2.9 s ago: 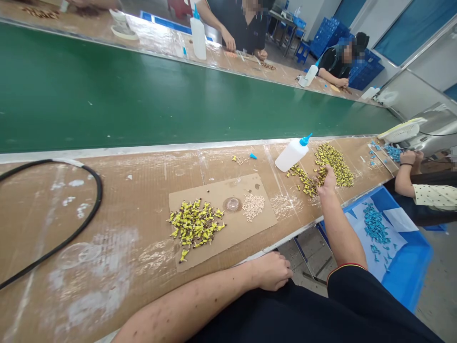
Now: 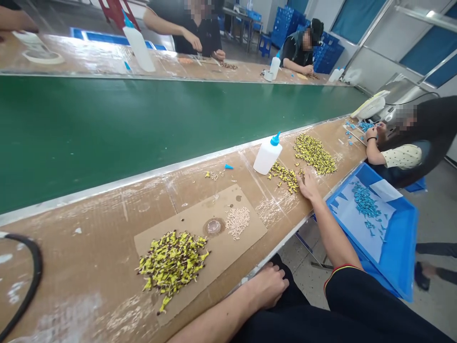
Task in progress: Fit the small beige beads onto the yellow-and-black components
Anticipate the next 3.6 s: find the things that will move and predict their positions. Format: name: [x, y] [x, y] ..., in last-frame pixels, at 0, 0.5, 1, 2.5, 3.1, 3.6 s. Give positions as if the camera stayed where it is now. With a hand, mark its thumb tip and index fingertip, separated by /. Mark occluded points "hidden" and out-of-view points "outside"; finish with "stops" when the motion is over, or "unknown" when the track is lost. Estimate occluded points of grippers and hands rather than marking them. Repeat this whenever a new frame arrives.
handful of yellow-and-black components: [291, 180] [283, 174] [278, 170] [134, 302] hidden hidden
handful of yellow-and-black components: hidden hidden hidden [276, 181] [276, 181] [275, 171]
left hand: [281, 294]/[278, 291] [281, 292]/[277, 289] [281, 292]/[278, 288] [116, 285]/[136, 250] [97, 306]/[125, 262] [95, 318]/[106, 279]
right hand: [296, 176]/[302, 168] [285, 176]/[286, 165] [274, 174]/[275, 169] [136, 278]/[134, 280] [312, 184]/[302, 181] [273, 179]/[277, 161]

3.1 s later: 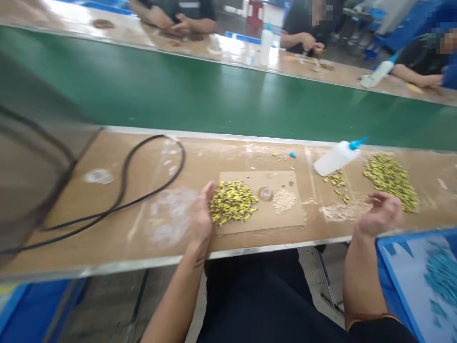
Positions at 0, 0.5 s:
right hand: [384, 204]/[370, 196] [328, 184]/[340, 170]

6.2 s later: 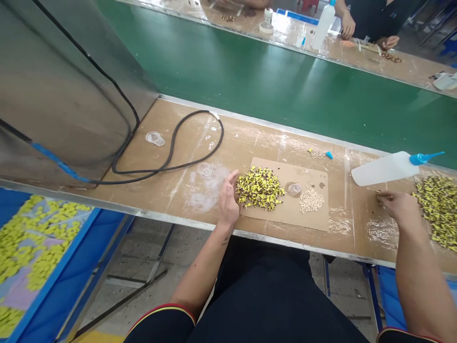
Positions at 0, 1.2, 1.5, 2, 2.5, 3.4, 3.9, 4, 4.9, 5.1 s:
yellow-and-black component: hidden [381, 196] [381, 196] [380, 194] [363, 198] [267, 143] hidden hidden hidden hidden
handful of yellow-and-black components: [382, 198] [269, 187] hidden hidden hidden hidden hidden hidden hidden hidden
left hand: [227, 185]/[238, 172] [231, 185]/[240, 172] [236, 185]/[243, 172] [236, 185]/[240, 170] unknown
right hand: [380, 196]/[379, 198] [264, 189]/[257, 189] [368, 206]/[367, 202] [378, 197]/[373, 192] [359, 197]/[357, 197] [312, 184]/[310, 187] [311, 184]/[309, 186] [309, 185]/[306, 186] [306, 186]/[305, 186] [304, 188]/[312, 184]

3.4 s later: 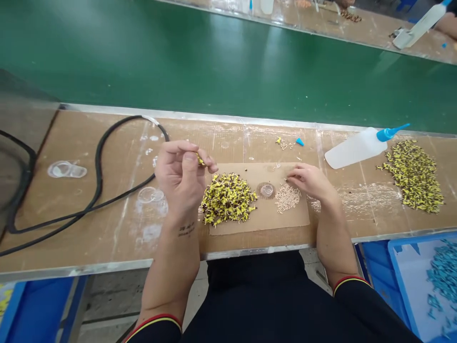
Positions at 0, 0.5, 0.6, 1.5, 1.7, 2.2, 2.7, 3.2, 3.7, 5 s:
yellow-and-black component: [201, 161] hidden hidden hidden hidden hidden hidden [234, 168] [238, 168] [274, 189]
left hand: [195, 152]/[196, 154] [208, 156]/[206, 152] [208, 156]/[205, 151] [269, 194]/[270, 192] [270, 194]/[274, 196] [270, 190]/[270, 195] [271, 189]/[269, 192] [241, 168]/[241, 166] [245, 168]/[247, 163] [269, 193]/[269, 188]
right hand: [289, 179]/[287, 181] [287, 179]/[285, 182] [285, 181]/[283, 183] [275, 192]/[272, 194] [273, 195]/[281, 189] [271, 190]/[270, 191] [273, 188]/[273, 192] [280, 186]/[281, 190] [278, 187]/[278, 191] [280, 190]/[280, 195]

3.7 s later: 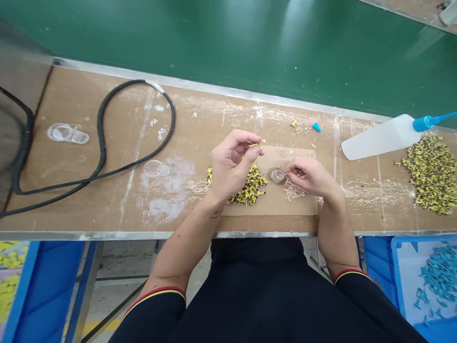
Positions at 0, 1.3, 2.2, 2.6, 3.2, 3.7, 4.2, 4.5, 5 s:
yellow-and-black component: [255, 146] [288, 173] [289, 174] [288, 178] [288, 174] [288, 178] stops
left hand: [259, 148]/[261, 143] [281, 178]/[283, 172] [282, 178]/[289, 178] [282, 181]/[290, 187] [284, 179]/[275, 171] [284, 179]/[277, 167] [283, 180]/[280, 165] [283, 180]/[280, 164] [278, 181]/[280, 167]

